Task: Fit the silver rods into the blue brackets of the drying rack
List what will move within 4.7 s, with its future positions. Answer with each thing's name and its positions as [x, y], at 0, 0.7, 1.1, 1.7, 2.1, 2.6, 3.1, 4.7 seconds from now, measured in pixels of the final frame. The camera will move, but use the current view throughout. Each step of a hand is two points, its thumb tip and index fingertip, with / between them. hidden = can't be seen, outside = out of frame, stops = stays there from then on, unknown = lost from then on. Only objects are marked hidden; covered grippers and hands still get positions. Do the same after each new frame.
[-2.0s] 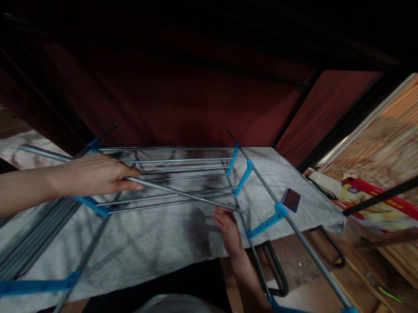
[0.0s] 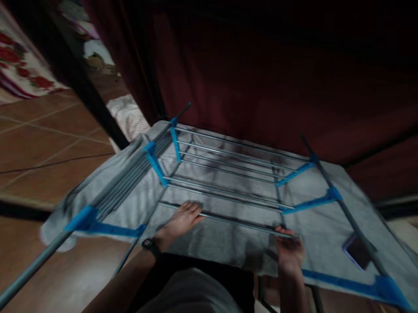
silver metal rod: [225, 220] [214, 214] [219, 214] [294, 188] [234, 143] [233, 208] [213, 204] [222, 207]
left hand: [202, 217]/[200, 213] [204, 216]/[204, 214] [210, 219]/[208, 215] [226, 211]/[228, 199] [225, 222]/[241, 216] [219, 214]/[227, 206] [202, 206]/[206, 201] [193, 203]/[194, 201]
right hand: [292, 231]/[291, 235] [282, 227]/[283, 228] [283, 226]/[282, 224] [267, 201]/[258, 193] [261, 203]/[254, 193] [239, 214]/[230, 206] [258, 214]/[251, 207] [303, 222]/[304, 226]

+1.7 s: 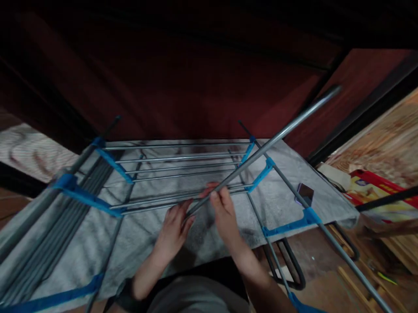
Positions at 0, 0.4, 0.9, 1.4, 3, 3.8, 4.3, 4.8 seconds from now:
silver metal rod: [238, 171] [170, 149] [200, 211] [180, 215] [190, 214] [201, 211] [195, 210] [188, 192]
left hand: [190, 216]/[191, 204] [187, 228]/[199, 216] [187, 222]/[194, 211] [169, 222]/[174, 215] [158, 224]/[160, 221] [162, 221]/[169, 213] [145, 208]/[153, 195] unknown
right hand: [214, 193]/[207, 189] [212, 196]/[204, 189] [207, 213]/[198, 209] [226, 205]/[219, 202] [260, 195]/[262, 199] [255, 202]/[256, 201] unknown

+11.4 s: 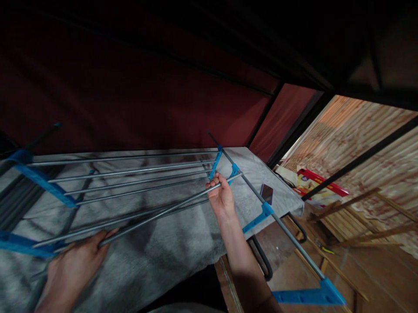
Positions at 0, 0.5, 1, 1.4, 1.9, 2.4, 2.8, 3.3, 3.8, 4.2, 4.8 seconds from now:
silver metal rod: [163, 213] [196, 190] [157, 134] [126, 229] [148, 233] [148, 237] [150, 239] [164, 235] [164, 237] [154, 227] [83, 167]
left hand: [107, 240]/[112, 235] [170, 233]/[162, 248] [158, 222]/[156, 217] [150, 224]/[146, 215] [132, 234]/[136, 234] [121, 243]/[125, 242] [123, 247]/[126, 245] [91, 255]/[83, 261] [50, 259]/[52, 256] outside/[8, 242] [134, 214]/[140, 202]
right hand: [217, 174]/[218, 177] [184, 190]/[184, 192] [172, 193]/[170, 203] [174, 222]/[175, 221] [187, 224]/[187, 223] [225, 211]/[231, 202] [227, 208]/[228, 205] unknown

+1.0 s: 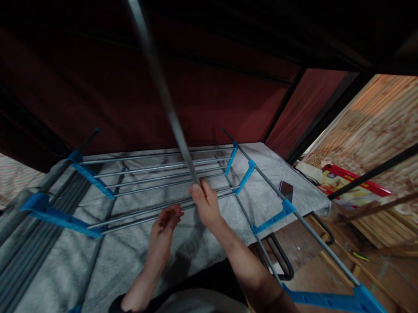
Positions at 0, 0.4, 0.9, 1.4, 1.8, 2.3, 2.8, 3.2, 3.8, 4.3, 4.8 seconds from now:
silver metal rod: [178, 132] [155, 218] [172, 223] [172, 226] [174, 228] [186, 226] [186, 227] [178, 218] [120, 164] [179, 211] [172, 220]
left hand: [181, 213]/[179, 209] [174, 215]/[171, 207] [159, 222]/[162, 223] [151, 230]/[154, 229] [153, 233]/[155, 232] [129, 238]/[124, 242] [101, 237]/[103, 236] [70, 226]/[75, 222] [162, 204]/[166, 195] [174, 218]/[173, 219] [168, 228]/[165, 227]
right hand: [193, 187]/[191, 196] [195, 214]/[195, 213] [206, 217]/[206, 216] [243, 206]/[248, 198] [244, 203]/[245, 201] unknown

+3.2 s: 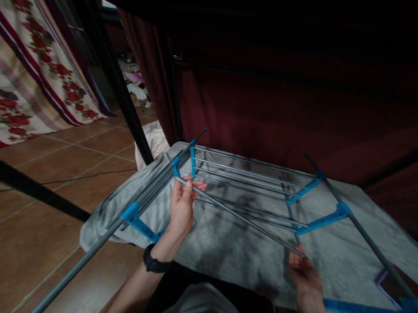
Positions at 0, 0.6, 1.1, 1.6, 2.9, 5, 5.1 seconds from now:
silver metal rod: [236, 215] [218, 154] [241, 210] [233, 214] [231, 221] [237, 221] [236, 221]
left hand: [192, 181]/[191, 180] [244, 197]/[244, 191] [237, 213]/[233, 213] [227, 218]/[222, 216] [229, 223]/[222, 222] [216, 212]/[216, 215] [207, 208]/[206, 211]
right hand: [301, 257]/[306, 253] [251, 239]/[251, 238] [280, 226]/[279, 218] [305, 216]/[309, 215] [331, 236]/[325, 241] [330, 252]/[323, 259] [330, 253]/[326, 260]

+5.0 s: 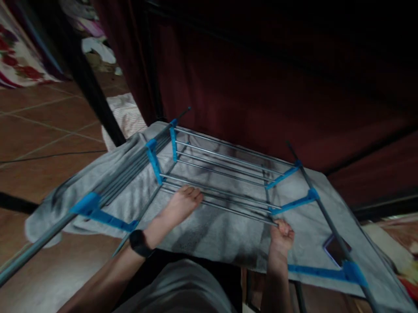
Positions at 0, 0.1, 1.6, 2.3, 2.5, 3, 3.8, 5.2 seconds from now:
silver metal rod: [219, 206] [218, 207] [218, 205] [202, 197] [195, 188] [188, 173] [264, 169] [210, 203]
left hand: [199, 198]/[198, 202] [189, 194]/[187, 197] [168, 192]/[168, 185] [196, 188]/[193, 189] [221, 196]/[216, 191] [230, 200]/[226, 190] [220, 200]/[221, 193] [206, 207]/[206, 203]
right hand: [296, 229]/[290, 235] [296, 229]/[292, 235] [292, 222]/[288, 219] [277, 225]/[279, 226] [269, 222]/[271, 222] [248, 220]/[251, 220] [244, 222]/[242, 219] [287, 220]/[288, 219]

